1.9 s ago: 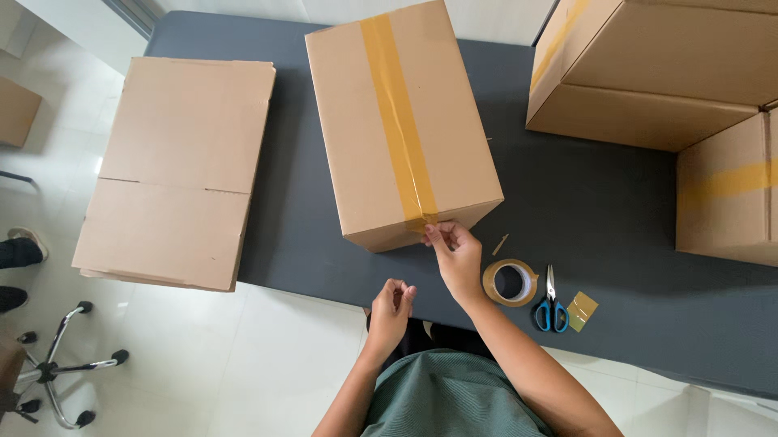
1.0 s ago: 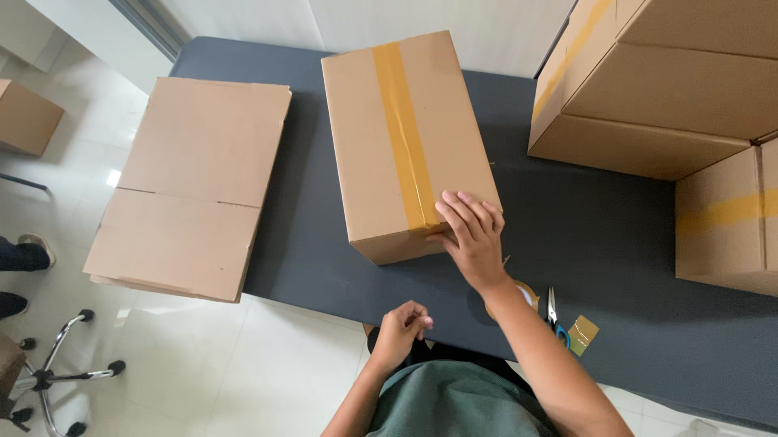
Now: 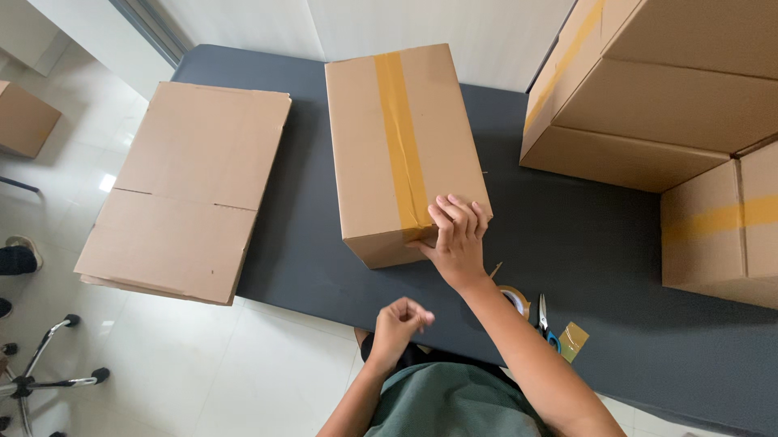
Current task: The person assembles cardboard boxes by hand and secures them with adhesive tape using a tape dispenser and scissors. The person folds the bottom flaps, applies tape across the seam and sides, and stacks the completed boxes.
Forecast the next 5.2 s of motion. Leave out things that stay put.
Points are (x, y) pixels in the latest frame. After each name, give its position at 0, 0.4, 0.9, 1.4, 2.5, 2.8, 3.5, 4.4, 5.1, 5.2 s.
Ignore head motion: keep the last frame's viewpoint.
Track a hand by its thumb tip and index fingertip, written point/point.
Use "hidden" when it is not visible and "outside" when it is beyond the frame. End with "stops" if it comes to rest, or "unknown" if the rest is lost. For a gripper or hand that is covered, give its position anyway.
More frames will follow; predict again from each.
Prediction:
cardboard box with yellow tape: (406, 154) (406, 154) (406, 154) (406, 154) (406, 154) (406, 154) (408, 163) (370, 231) (377, 220) (362, 236)
left hand: (433, 315)/(423, 320) (375, 303)/(419, 285) (341, 295)/(390, 282) (308, 271)/(350, 276) (304, 148)/(312, 156) (333, 76)/(337, 74) (361, 55)/(358, 67) (272, 111)/(294, 137) (228, 195)/(262, 179) (224, 191)/(257, 171)
right hand: (404, 242)/(433, 210) (401, 313)/(399, 298) (356, 296)/(348, 287) (306, 261)/(308, 261) (361, 252)/(356, 240) (377, 247)/(380, 253) (410, 262)/(406, 256) (492, 226)/(466, 229) (483, 236)/(457, 225) (477, 243)/(453, 231)

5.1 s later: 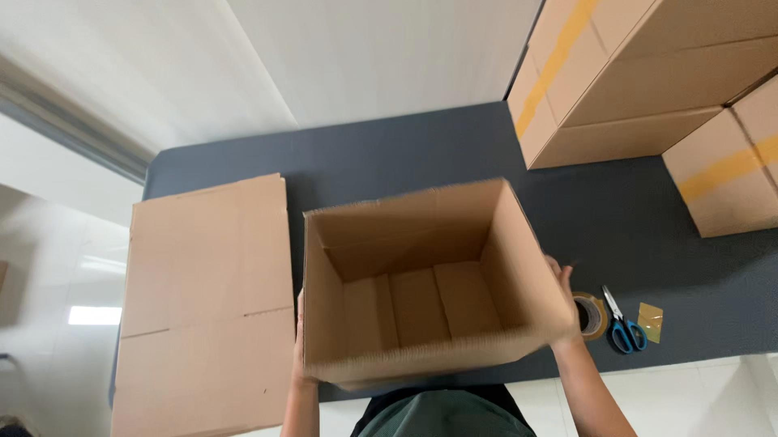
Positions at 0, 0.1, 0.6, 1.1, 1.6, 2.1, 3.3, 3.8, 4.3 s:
cardboard box with yellow tape: (432, 285) (425, 309) (429, 322) (425, 323) (425, 314) (423, 314) (428, 323) stops
left hand: (297, 334)/(315, 296) (297, 334)/(311, 291) (390, 357)/(381, 305) outside/(389, 359) (412, 381)/(391, 308) (410, 327)/(369, 280) (414, 323)/(413, 304) (419, 333)/(428, 308) (423, 331)/(434, 308)
right hand: (568, 275)/(529, 270) (569, 286)/(531, 278) (495, 338)/(480, 306) (491, 330)/(466, 310) (502, 315)/(483, 296) (456, 346)/(443, 315) (450, 316)/(446, 331) (447, 323)/(445, 333) (449, 317)/(443, 315)

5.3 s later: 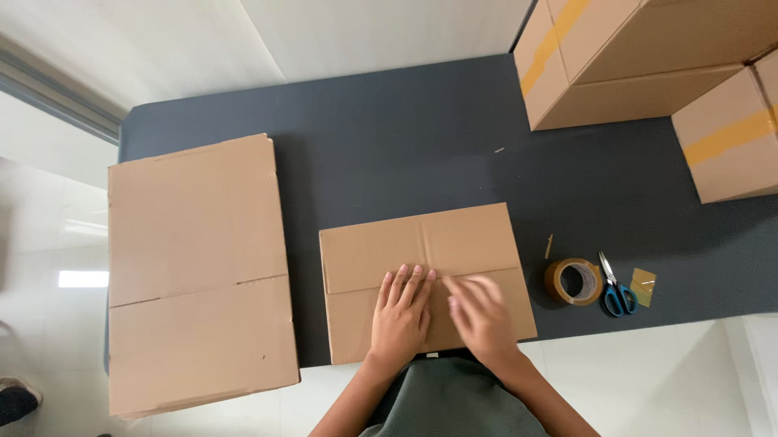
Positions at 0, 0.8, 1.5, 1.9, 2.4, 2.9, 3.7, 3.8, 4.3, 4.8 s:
cardboard box with yellow tape: (425, 283) (425, 282) (409, 286) (410, 283) (422, 281) (431, 283) stops
roll of yellow-brown packing tape: (574, 282) (574, 282) (574, 282) (563, 276) (441, 277) (374, 301) (380, 292) (389, 291) (376, 292) (378, 294)
left hand: (425, 302)/(432, 272) (423, 302)/(425, 271) (437, 278)/(434, 275) (408, 289)/(420, 280) (380, 300)/(388, 286) (341, 307)/(355, 297) (286, 298)/(290, 298) (289, 300)/(293, 301) (290, 292)/(295, 298) (321, 292)/(326, 296)
right hand: (456, 299)/(451, 282) (471, 298)/(463, 273) (593, 298)/(617, 301) (580, 280)/(588, 287) (457, 279)/(466, 271) (382, 293)/(382, 302) (397, 292)/(359, 278) (407, 289)/(369, 276) (391, 287)/(354, 281) (388, 286)/(356, 283)

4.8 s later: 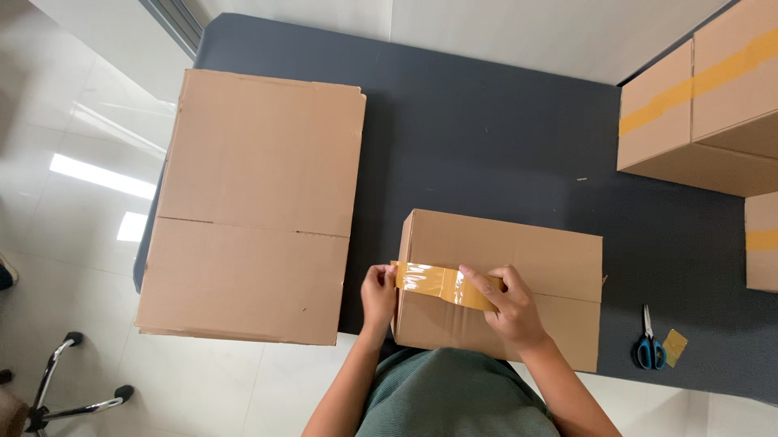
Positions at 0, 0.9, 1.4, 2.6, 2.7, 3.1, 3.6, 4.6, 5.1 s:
cardboard box with yellow tape: (498, 289) (509, 290) (520, 293) (523, 290) (523, 290) (523, 289) (528, 292) (558, 297) (553, 299)
roll of yellow-brown packing tape: (477, 290) (495, 293) (514, 296) (752, 334) (743, 333) (721, 328) (722, 330) (697, 319) (716, 324)
left hand: (391, 266)/(392, 271) (436, 286)/(392, 263) (460, 323)/(419, 259) (434, 311)/(470, 237) (435, 310)/(471, 236) (430, 312)/(466, 236) (433, 306)/(471, 238) (609, 338)/(571, 285) (639, 347)/(666, 301)
right hand: (487, 286)/(463, 274) (488, 283)/(471, 272) (491, 283)/(474, 270) (677, 314)/(671, 289) (680, 315)/(672, 291) (654, 317)/(652, 292) (646, 318)/(646, 293) (612, 306)/(613, 284) (619, 307)/(622, 282)

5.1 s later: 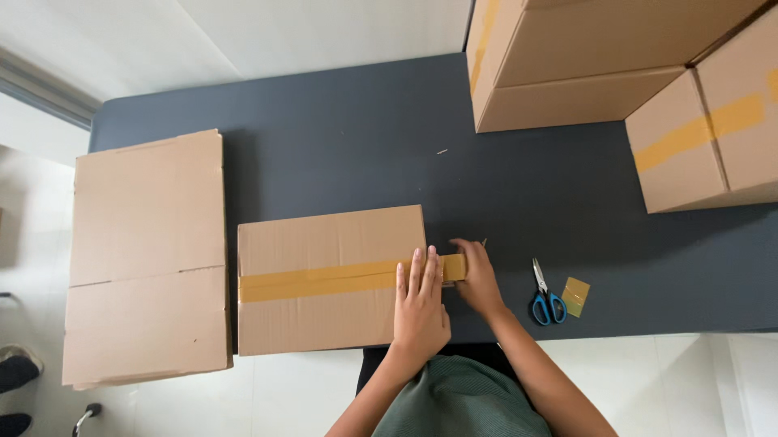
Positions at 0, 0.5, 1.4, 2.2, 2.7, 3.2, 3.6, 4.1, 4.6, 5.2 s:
cardboard box with yellow tape: (334, 280) (331, 281) (316, 281) (369, 256) (422, 248) stops
roll of yellow-brown packing tape: (450, 268) (431, 271) (431, 271) (384, 251) (481, 248) (445, 245) (436, 245) (437, 242) (442, 246) (429, 240)
blue-handled scissors: (545, 295) (545, 295) (545, 295) (545, 295) (546, 293) (547, 292) (549, 291) (534, 288) (548, 352) (419, 322)
left hand: (438, 306)/(438, 256) (328, 285)/(281, 270) (356, 315)/(305, 263) (340, 293)/(275, 234) (427, 288)/(357, 215) (442, 294)/(386, 219) (433, 292)/(387, 216) (446, 280)/(397, 204) (417, 248)/(451, 227) (392, 230)/(425, 247)
right hand: (456, 270)/(451, 245) (441, 277)/(433, 270) (414, 278)/(416, 264) (397, 270)/(403, 239) (503, 263)/(513, 223) (474, 276)/(502, 222) (530, 306)/(550, 294) (531, 305)/(535, 303) (507, 395)/(545, 340) (391, 355)/(429, 350)

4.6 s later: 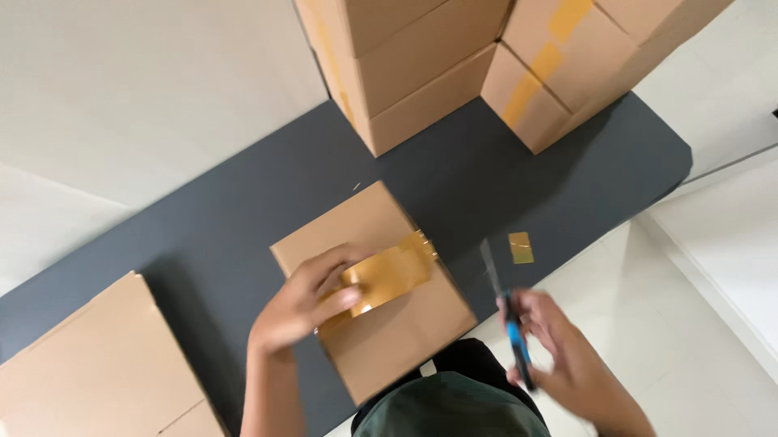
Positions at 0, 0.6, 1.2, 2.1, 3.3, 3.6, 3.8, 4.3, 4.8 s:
cardboard box with yellow tape: (372, 289) (372, 289) (372, 289) (372, 289) (372, 289) (371, 291) (373, 285) (439, 233) (444, 207)
roll of yellow-brown packing tape: (383, 278) (377, 276) (366, 275) (257, 332) (292, 377) stops
blue-handled scissors: (508, 313) (406, 346) (392, 327) (412, 300) (347, 345) stops
left hand: (360, 295)/(381, 260) (333, 291)/(368, 289) (308, 299)/(345, 293) (160, 397)/(211, 355) (311, 374)/(283, 358) (339, 357)/(289, 315) (405, 316)/(347, 285) (448, 312)/(419, 292) (413, 255)/(400, 251)
right hand: (497, 366)/(502, 305) (393, 392)/(422, 367) (372, 359)/(395, 343) (400, 338)/(421, 331) (341, 377)/(340, 359) outside (430, 339)/(421, 295) (547, 225)/(522, 204) (535, 178)/(527, 177)

